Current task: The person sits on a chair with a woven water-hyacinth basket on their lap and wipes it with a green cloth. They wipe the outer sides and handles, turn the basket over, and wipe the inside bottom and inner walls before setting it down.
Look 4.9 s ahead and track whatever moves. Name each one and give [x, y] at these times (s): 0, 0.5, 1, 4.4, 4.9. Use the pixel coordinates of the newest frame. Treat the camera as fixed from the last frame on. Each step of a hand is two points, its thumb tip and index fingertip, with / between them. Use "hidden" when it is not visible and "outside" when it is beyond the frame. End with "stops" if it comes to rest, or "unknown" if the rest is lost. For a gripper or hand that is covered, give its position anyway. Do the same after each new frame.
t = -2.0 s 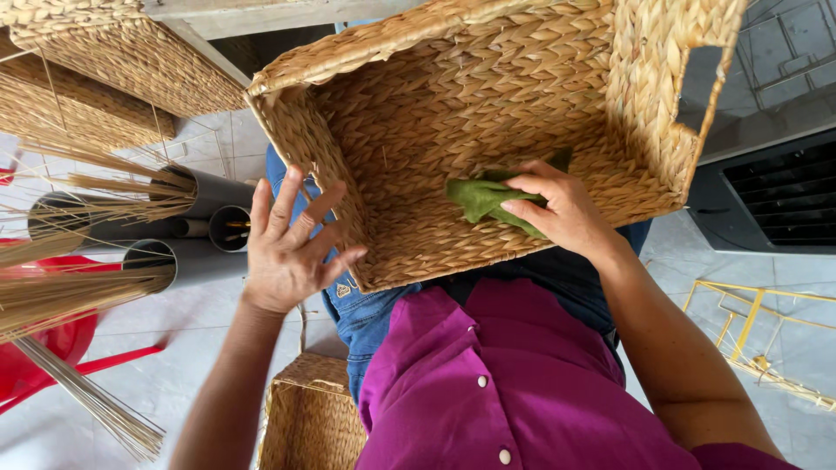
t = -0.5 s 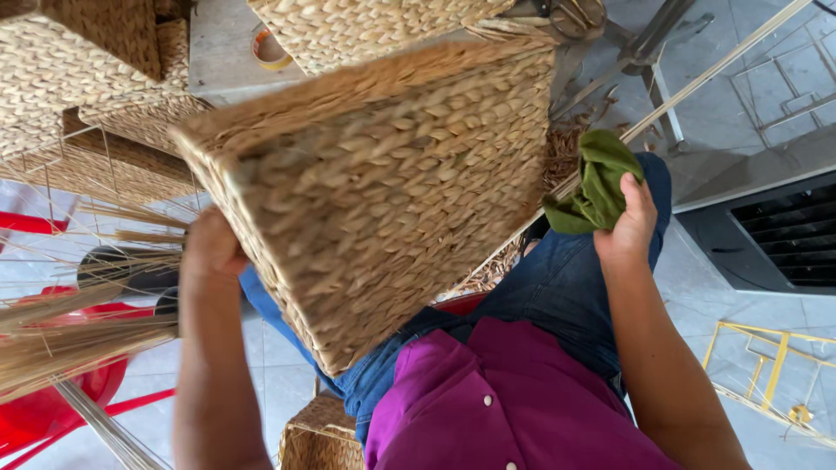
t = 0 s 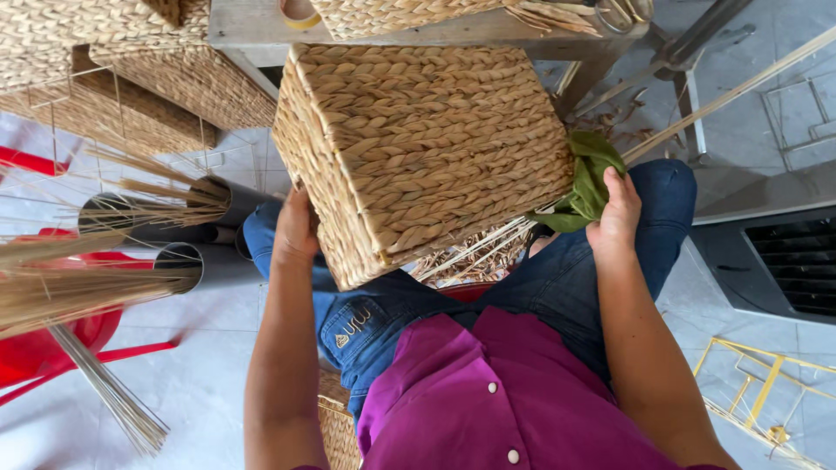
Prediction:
woven water-hyacinth basket with handle slots: [418, 150] [400, 152] [359, 108] hidden hidden
green cloth: [584, 183] [576, 190] [526, 224] hidden outside
left hand: [309, 184]/[325, 175] [310, 196]/[317, 135] [255, 163]/[273, 125] [406, 86]/[409, 71] outside
right hand: [610, 172]/[607, 160] [599, 170]/[591, 160] [520, 229]/[520, 209] unknown

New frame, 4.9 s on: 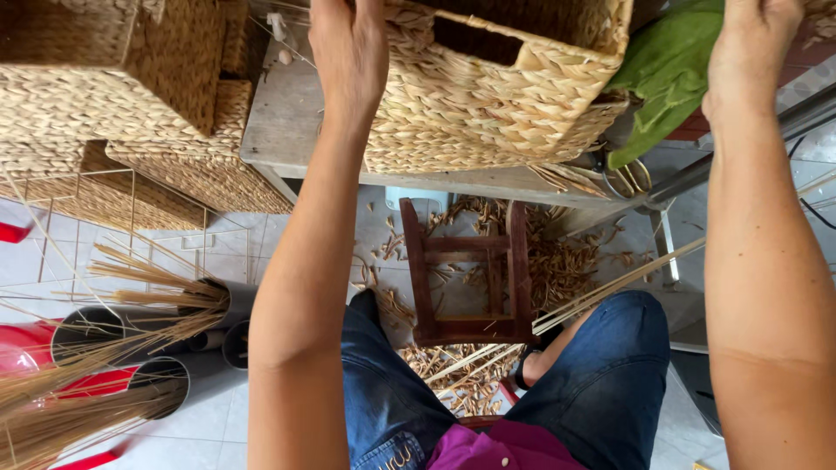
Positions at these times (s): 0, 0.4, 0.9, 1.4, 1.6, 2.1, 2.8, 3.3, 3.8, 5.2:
green cloth: [666, 76] [647, 73] [500, 323] [489, 362] [491, 363] [490, 359] [493, 348] hidden hidden outside
woven water-hyacinth basket with handle slots: [111, 65] [111, 65] [111, 65] [77, 94] [77, 95] [43, 114] outside outside [549, 460] outside
left hand: outside/[353, 1] outside [253, 136]/[231, 127] [165, 76]/[137, 68] [131, 68]/[134, 93] outside outside outside outside [446, 337]/[449, 348]
right hand: outside outside [508, 287]/[500, 287] [492, 335]/[486, 334] [493, 339]/[487, 338] [491, 333]/[486, 330] [502, 323]/[494, 315] [626, 384]/[614, 351] [675, 392]/[653, 369] outside

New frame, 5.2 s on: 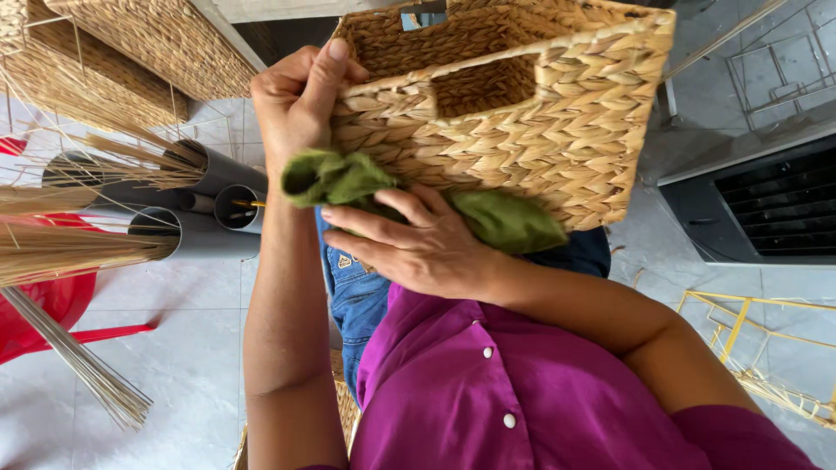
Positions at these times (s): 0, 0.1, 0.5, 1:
green cloth: [418, 198] [422, 193] [630, 122] [397, 189]
left hand: [339, 44]/[358, 80] [341, 45]/[355, 82] [340, 46]/[352, 87] [320, 41]/[335, 89]
right hand: [370, 254]/[338, 227] [372, 244]/[339, 230] [616, 159]/[607, 144] [395, 239]/[373, 225]

